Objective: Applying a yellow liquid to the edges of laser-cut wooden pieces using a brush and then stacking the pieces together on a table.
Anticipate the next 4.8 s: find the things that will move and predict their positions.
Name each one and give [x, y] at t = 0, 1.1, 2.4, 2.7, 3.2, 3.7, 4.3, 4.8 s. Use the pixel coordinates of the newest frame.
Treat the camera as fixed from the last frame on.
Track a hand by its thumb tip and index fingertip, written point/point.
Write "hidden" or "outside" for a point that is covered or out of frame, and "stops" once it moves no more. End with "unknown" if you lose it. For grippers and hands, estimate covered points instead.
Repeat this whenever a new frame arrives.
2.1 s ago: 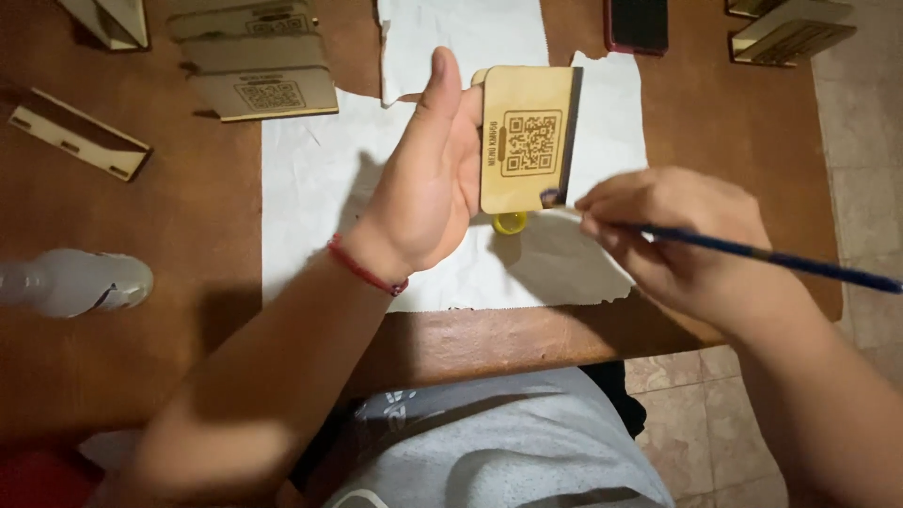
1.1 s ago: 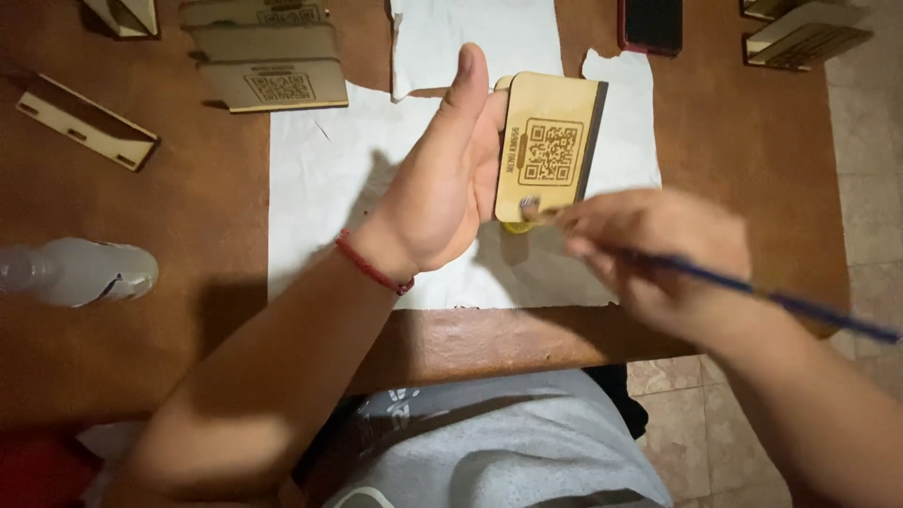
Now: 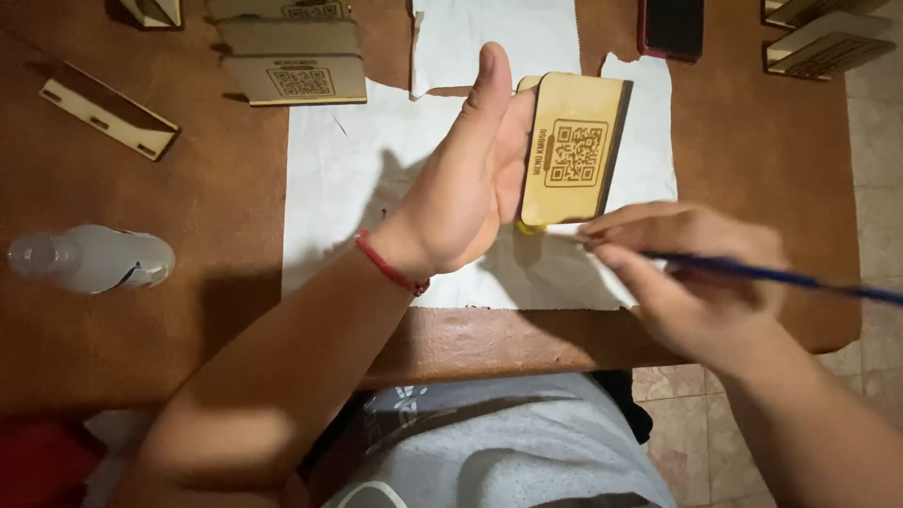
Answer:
wooden QR code stand: [574, 150] [593, 169] [594, 172] [601, 174] [578, 127] [585, 116] [592, 117] [607, 170]
blue paintbrush: [720, 265] [750, 262] [772, 333] [782, 301] [806, 368] [721, 383] [789, 322] [864, 241]
left hand: [487, 54]/[619, 88] [486, 63]/[641, 123] [489, 62]/[636, 121] [493, 62]/[643, 124] [432, 47]/[604, 53] [417, 76]/[594, 46] [431, 105]/[581, 38] [473, 78]/[630, 96]
right hand: [598, 251]/[615, 241] [608, 241]/[638, 243] [629, 280]/[646, 291] [627, 261]/[618, 273] [705, 297]/[728, 281] [621, 301]/[632, 293] [676, 239]/[690, 240] [721, 173]/[754, 188]

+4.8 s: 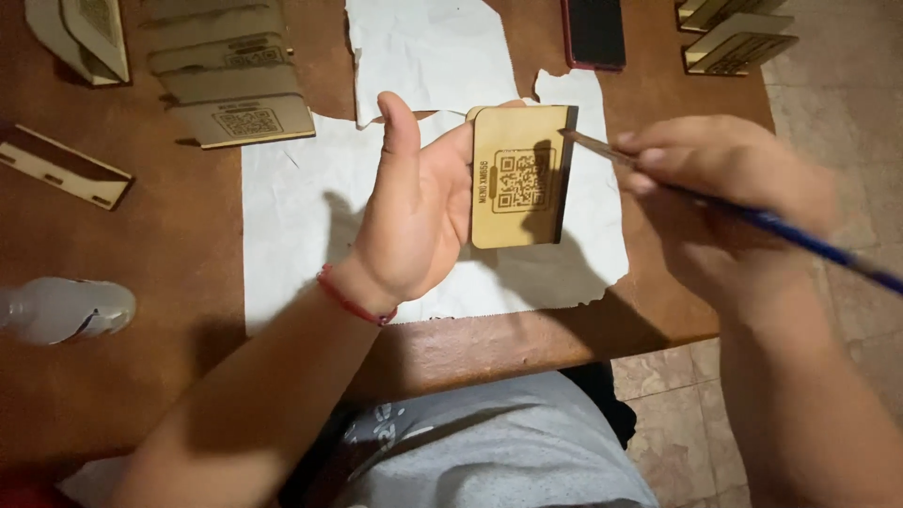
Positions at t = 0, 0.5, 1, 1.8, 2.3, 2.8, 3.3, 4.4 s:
wooden QR code stand: [522, 175] [493, 159] [452, 121] [457, 124] [473, 141] [488, 165] [491, 165] [508, 176]
blue paintbrush: [741, 213] [704, 242] [594, 230] [621, 196] [645, 180] [645, 230] [692, 233] [689, 214]
left hand: [384, 105]/[538, 108] [366, 107]/[517, 92] [319, 68]/[469, 38] [327, 68]/[480, 49] [347, 72]/[487, 77] [369, 80]/[522, 110] [383, 83]/[525, 117] [402, 96]/[538, 124]
right hand: [620, 168]/[648, 178] [596, 229]/[614, 218] [515, 234]/[520, 228] [555, 191]/[566, 207] [631, 165]/[621, 178] [538, 189]/[554, 188] [568, 194]/[581, 188] [572, 154]/[581, 152]

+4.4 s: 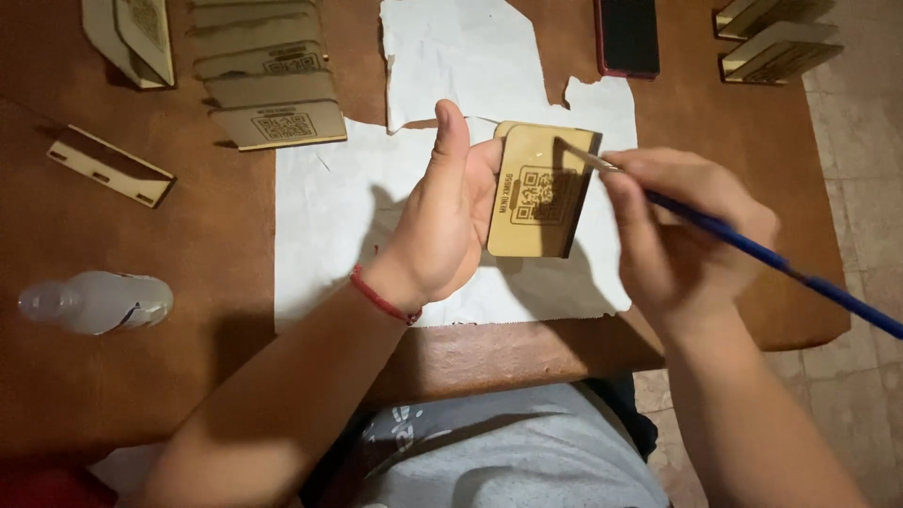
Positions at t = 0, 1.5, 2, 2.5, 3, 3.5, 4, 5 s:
wooden QR code stand: [543, 190] [538, 203] [538, 200] [542, 202] [545, 205] [545, 215] [548, 205] [550, 213]
blue paintbrush: [734, 237] [722, 131] [716, 136] [728, 142] [716, 151] [722, 211] [683, 280] [717, 275]
left hand: [442, 111]/[575, 139] [456, 112]/[587, 163] [453, 113]/[580, 159] [443, 114]/[585, 160] [446, 111]/[589, 168] [456, 116]/[596, 179] stops
right hand: [610, 171]/[619, 169] [619, 127]/[622, 138] [595, 133]/[614, 129] [613, 124]/[649, 126] [598, 124]/[624, 125] [559, 180]/[596, 202] [526, 250]/[564, 275] [574, 286]/[598, 277]

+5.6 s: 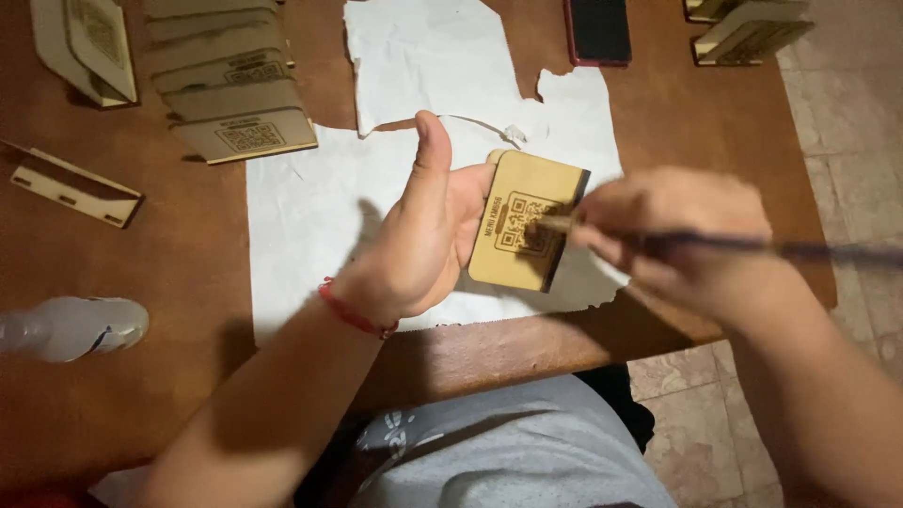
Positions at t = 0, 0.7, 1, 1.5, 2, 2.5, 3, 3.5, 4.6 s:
wooden QR code stand: [528, 220] [525, 229] [521, 224] [519, 221] [518, 217] [514, 214] [513, 217] [518, 227] [500, 226]
blue paintbrush: [734, 244] [766, 159] [745, 261] [713, 313] [682, 333] [677, 316] [720, 259] [714, 217] [712, 327]
right hand: [565, 222]/[593, 245] [641, 171]/[675, 171] [615, 225]/[614, 222] [613, 231]/[637, 226] [572, 276]/[579, 268] [552, 313]/[561, 301] [606, 212]/[635, 227] [610, 186]/[634, 188] [602, 282]/[587, 251]

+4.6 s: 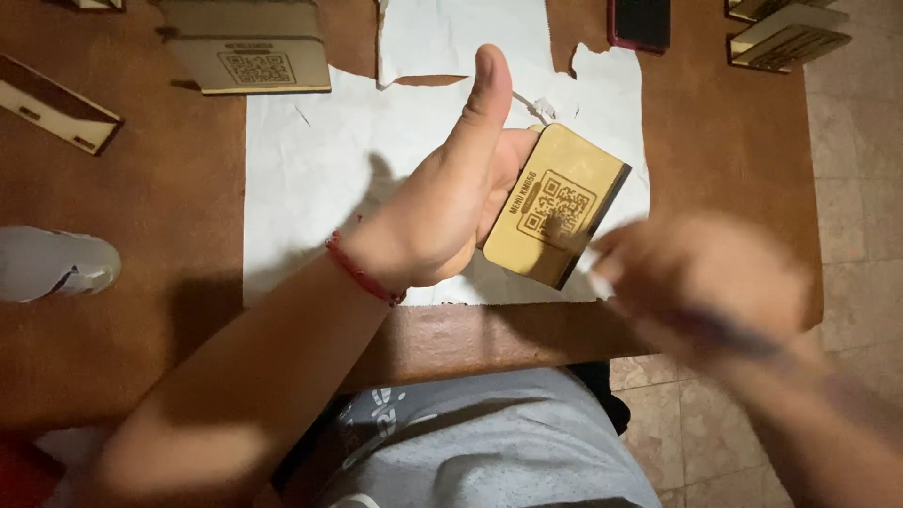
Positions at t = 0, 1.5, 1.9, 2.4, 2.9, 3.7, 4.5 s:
wooden QR code stand: [555, 206] [552, 223] [549, 220] [551, 220] [546, 218] [554, 209] [537, 221]
blue paintbrush: [734, 336] [757, 208] [754, 273] [744, 271] [742, 397] [700, 336] [701, 393]
left hand: [484, 58]/[635, 175] [507, 71]/[650, 188] [501, 76]/[635, 190] [499, 77]/[640, 192] [468, 62]/[600, 168] [491, 71]/[596, 152] [481, 84]/[578, 164]
right hand: [623, 278]/[610, 245] [644, 187]/[667, 182] [622, 202]/[642, 207] [618, 198]/[644, 196] [642, 358]/[629, 332] [566, 245]/[601, 281] [573, 345]/[568, 328]

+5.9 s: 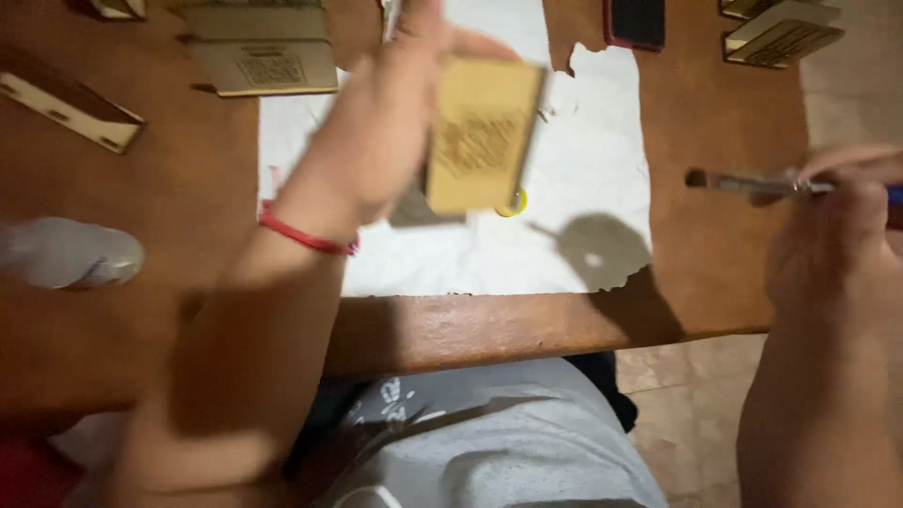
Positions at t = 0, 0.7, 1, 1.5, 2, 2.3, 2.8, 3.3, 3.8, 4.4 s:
wooden QR code stand: [483, 135] [432, 183] [407, 166] [400, 168] [379, 200] [407, 190] [423, 187] [434, 167] [455, 217] [457, 223]
blue paintbrush: [847, 190] [744, 270] [655, 163] [570, 156] [659, 120] [575, 148] [657, 134] [756, 162] [718, 286] [600, 251]
left hand: outside/[517, 73] [470, 213]/[422, 157] [458, 189]/[398, 205] [427, 169]/[377, 205] [391, 160]/[333, 202] [423, 172]/[368, 217] [445, 184]/[412, 232] [389, 84]/[439, 122] [396, 176]/[461, 160] [384, 173]/[463, 158]
right hand: [854, 163]/[824, 192] [671, 239]/[673, 239] [596, 187]/[588, 186] [548, 192]/[545, 186] [586, 161]/[587, 163] [539, 189]/[545, 181] [619, 136]/[611, 147] [707, 162]/[694, 160] [611, 254]/[607, 248] [528, 224]/[517, 221]

